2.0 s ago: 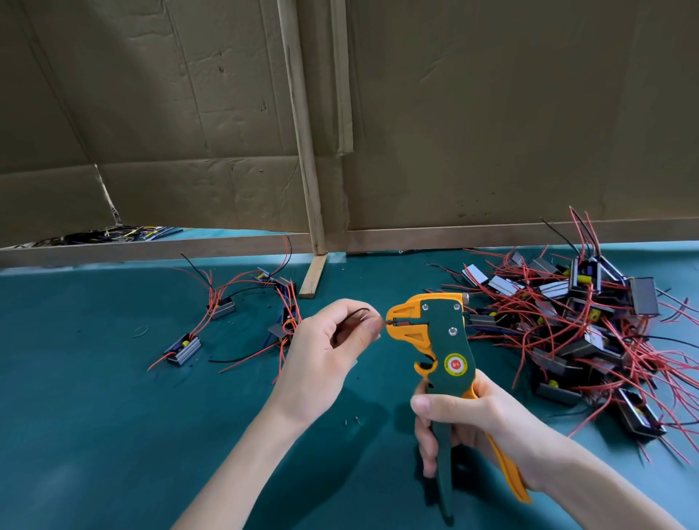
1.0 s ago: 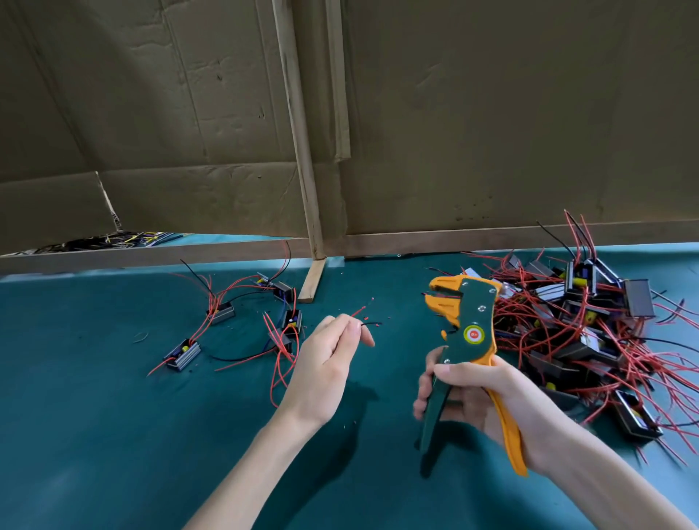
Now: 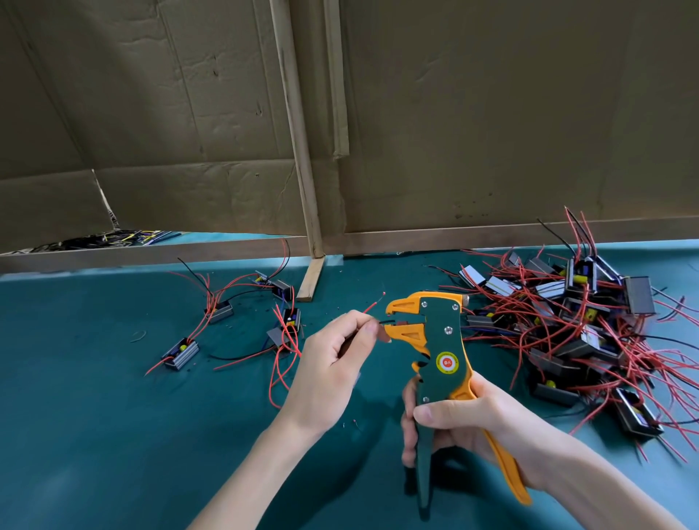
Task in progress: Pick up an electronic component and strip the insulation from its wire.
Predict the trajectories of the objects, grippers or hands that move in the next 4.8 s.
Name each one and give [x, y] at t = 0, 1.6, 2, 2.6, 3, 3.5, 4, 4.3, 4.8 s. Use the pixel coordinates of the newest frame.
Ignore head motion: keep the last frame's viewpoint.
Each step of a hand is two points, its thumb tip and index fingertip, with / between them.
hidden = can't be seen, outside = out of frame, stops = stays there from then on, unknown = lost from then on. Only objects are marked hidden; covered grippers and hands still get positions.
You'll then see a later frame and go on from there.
green and orange wire stripper: [443, 356] [455, 340] [468, 336] [470, 332] [464, 328] [466, 330] [467, 330] [469, 330] [473, 327]
gray component with red and black wires: hidden [346, 349] [541, 220] [571, 260] stops
gray component with red and black wires: [277, 337] [277, 337] [277, 337] [277, 337] [279, 337] [273, 349] [359, 356] [362, 357] [396, 358]
left hand: [373, 321]/[389, 340] [349, 302]/[372, 309] [509, 172]/[529, 165] [527, 261]/[507, 210] [296, 323]/[270, 325] [291, 349]/[287, 330] [347, 345]/[359, 319] [348, 315]/[343, 307] [383, 361]/[372, 359]
right hand: [409, 416]/[407, 411] [411, 393]/[403, 387] [430, 396]/[411, 378] [365, 307]/[350, 299] [431, 373]/[414, 366] [434, 375]/[415, 370] [433, 385]/[414, 368] [437, 373]/[417, 366] [438, 377]/[418, 361]

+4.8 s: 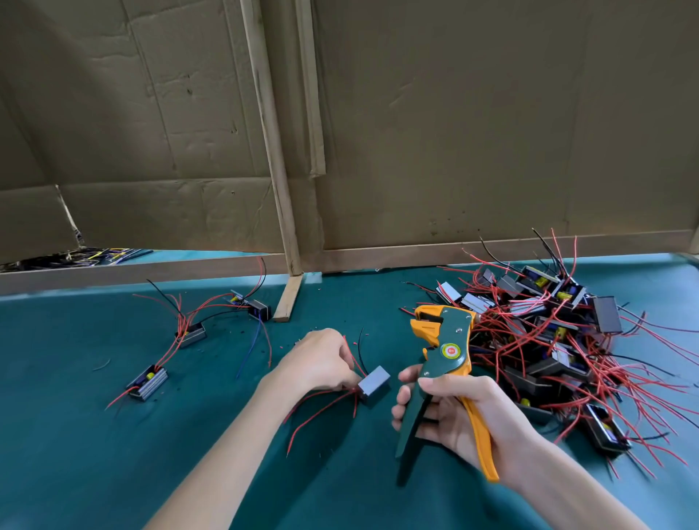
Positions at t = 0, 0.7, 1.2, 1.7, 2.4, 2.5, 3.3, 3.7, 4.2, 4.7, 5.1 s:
green and orange wire stripper: [448, 349] [452, 346] [461, 340] [451, 349] [448, 354] [448, 354] [451, 359] [456, 349] [448, 354] [462, 344] [460, 344]
gray component with red and black wires: [374, 381] [387, 393] [384, 365] [353, 359] [344, 365] [343, 365] [342, 372] [354, 377] [343, 364] [347, 379] [350, 388]
left hand: [360, 384]/[349, 382] [391, 355]/[385, 348] [393, 314]/[394, 315] [391, 304]/[392, 311] [390, 311]/[390, 318] [391, 312]/[391, 319] [393, 316]/[392, 325] [371, 318]/[384, 327] [368, 287]/[385, 308] [397, 360]/[384, 353] [367, 333]/[379, 350]
right hand: [414, 401]/[394, 385] [423, 391]/[401, 377] [429, 387]/[407, 372] [413, 405]/[394, 386] [409, 411]/[395, 396] [409, 411]/[396, 396] [403, 405]/[412, 415] [409, 390]/[410, 391] [402, 408]/[395, 398] [417, 389]/[408, 376] [420, 388]/[410, 378]

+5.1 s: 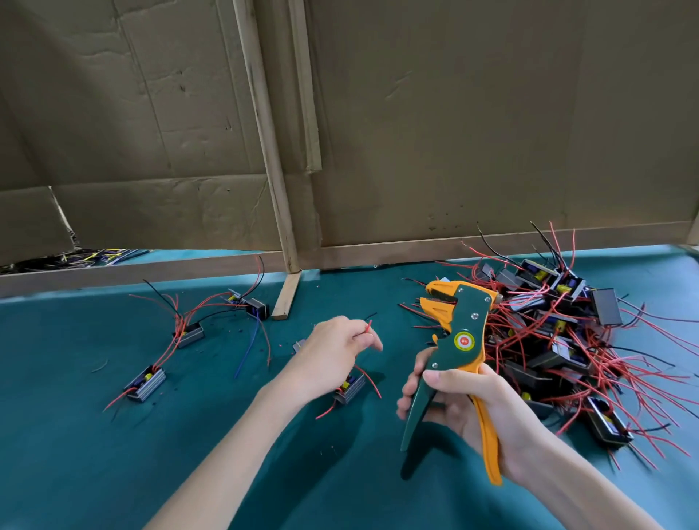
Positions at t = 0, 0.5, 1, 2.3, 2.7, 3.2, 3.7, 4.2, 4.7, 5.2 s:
green and orange wire stripper: [460, 339] [449, 349] [448, 353] [445, 364] [442, 350] [439, 352] [436, 353] [442, 344] [448, 334] [450, 333]
gray component with red and black wires: [349, 386] [351, 344] [346, 348] hidden [318, 358] [527, 271] [518, 301] stops
gray component with red and black wires: [299, 348] [299, 348] [299, 348] [299, 348] [299, 348] [299, 348] [299, 348] [310, 361] [351, 306] [353, 311]
left hand: [365, 330]/[379, 347] [390, 306]/[392, 305] [390, 310]/[394, 314] [382, 322]/[385, 323] [355, 305]/[357, 310] [522, 231]/[527, 231] [416, 291]/[448, 265] [311, 340]/[305, 346] [354, 282]/[353, 277] [361, 283]/[366, 280]
right hand: [420, 384]/[409, 374] [409, 410]/[406, 398] [405, 413]/[402, 402] [398, 403]/[419, 419] [401, 398]/[393, 400] unknown

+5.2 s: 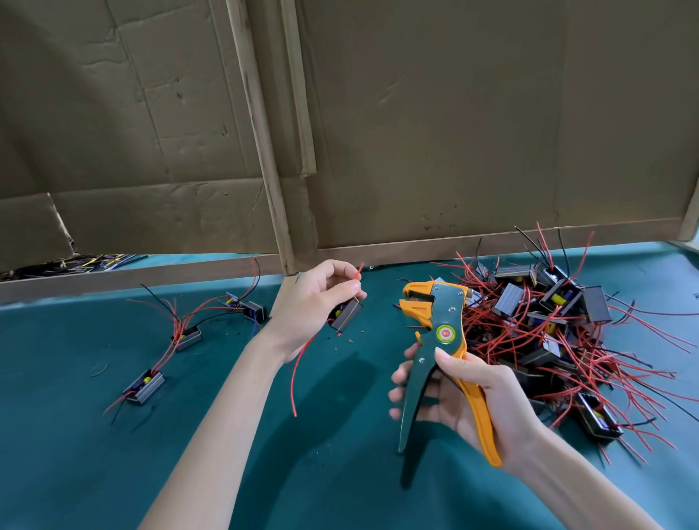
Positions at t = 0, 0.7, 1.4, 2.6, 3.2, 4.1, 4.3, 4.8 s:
green and orange wire stripper: [442, 332] [442, 337] [442, 338] [436, 351] [445, 344] [445, 343] [445, 343] [440, 349]
gray component with red and black wires: [345, 313] [347, 324] [349, 326] [337, 337] [341, 337] [349, 318] [351, 322] [347, 326]
left hand: [356, 284]/[360, 281] [386, 300]/[380, 299] [377, 294]/[387, 295] [380, 305]/[380, 310] [377, 307]/[374, 308] [375, 295]/[396, 296] [383, 303]/[393, 294] [387, 314]/[388, 305]
right hand: [425, 356]/[399, 353] [408, 388]/[395, 366] [410, 386]/[395, 366] [402, 403]/[401, 380] [396, 386]/[414, 395] [402, 391]/[398, 372] [403, 390]/[398, 372] [403, 400]/[397, 382]

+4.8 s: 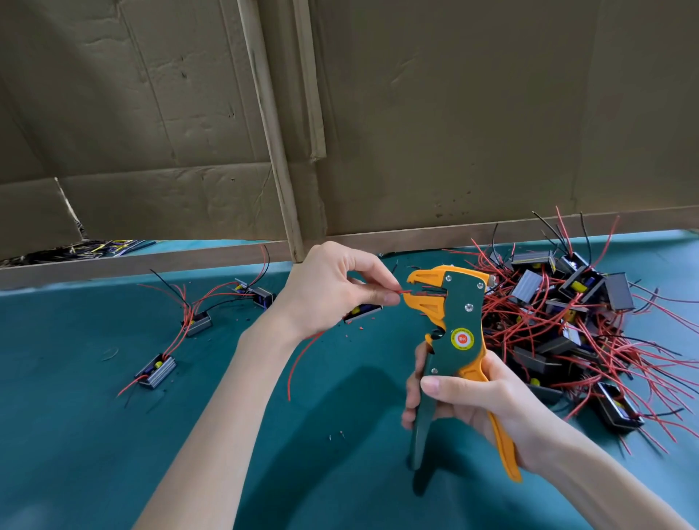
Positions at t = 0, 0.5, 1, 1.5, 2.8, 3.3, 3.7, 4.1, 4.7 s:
gray component with red and black wires: [363, 310] [356, 316] [348, 324] [353, 332] [557, 290] stops
gray component with red and black wires: [242, 287] [242, 287] [242, 287] [242, 287] hidden hidden hidden [324, 301] [352, 335]
gray component with blue wire: [262, 297] [262, 297] [262, 297] [262, 297] hidden [266, 310] [270, 361] [273, 342] [273, 342]
left hand: [402, 299]/[404, 290] [396, 307]/[399, 301] [391, 313]/[392, 309] [387, 317]/[389, 314] [284, 292]/[257, 259] [290, 323]/[277, 312] [309, 338]/[306, 334] [317, 263]/[314, 259] [373, 272]/[383, 266]
right hand: [419, 387]/[413, 368] [413, 382]/[415, 375] [412, 391]/[424, 395] [400, 391]/[416, 393] [422, 371]/[414, 361] [421, 371]/[413, 361] [423, 373]/[414, 362] [422, 373]/[415, 362] [425, 379]/[414, 363]

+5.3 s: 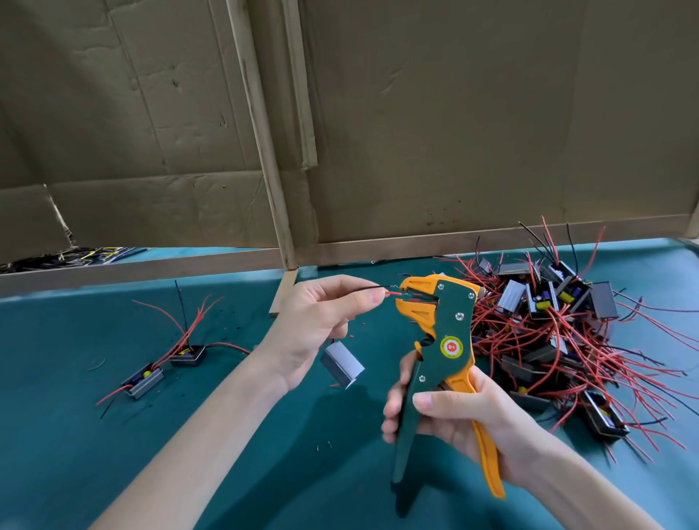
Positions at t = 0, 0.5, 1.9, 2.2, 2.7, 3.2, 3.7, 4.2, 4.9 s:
green and orange wire stripper: [448, 343] [445, 348] [452, 350] [456, 338] [452, 341] [447, 348] [443, 353] [445, 358] [440, 346]
gray component with red and black wires: [343, 364] [339, 367] [334, 369] [362, 376] [343, 354] [343, 355] [340, 363] [344, 367] [350, 353]
left hand: [384, 297]/[387, 299] [388, 301]/[387, 307] [388, 306]/[382, 305] [373, 296]/[376, 313] [366, 279]/[383, 306] [379, 283]/[390, 315] [382, 302]/[381, 336] [376, 307]/[370, 339] [361, 308]/[374, 327]
right hand: [406, 402]/[395, 381] [405, 410]/[395, 388] [402, 391]/[414, 401] [407, 380]/[426, 397] [407, 391]/[402, 380] [407, 404]/[397, 393] [402, 411]/[393, 396] [396, 401]/[408, 413] [395, 392]/[390, 383]

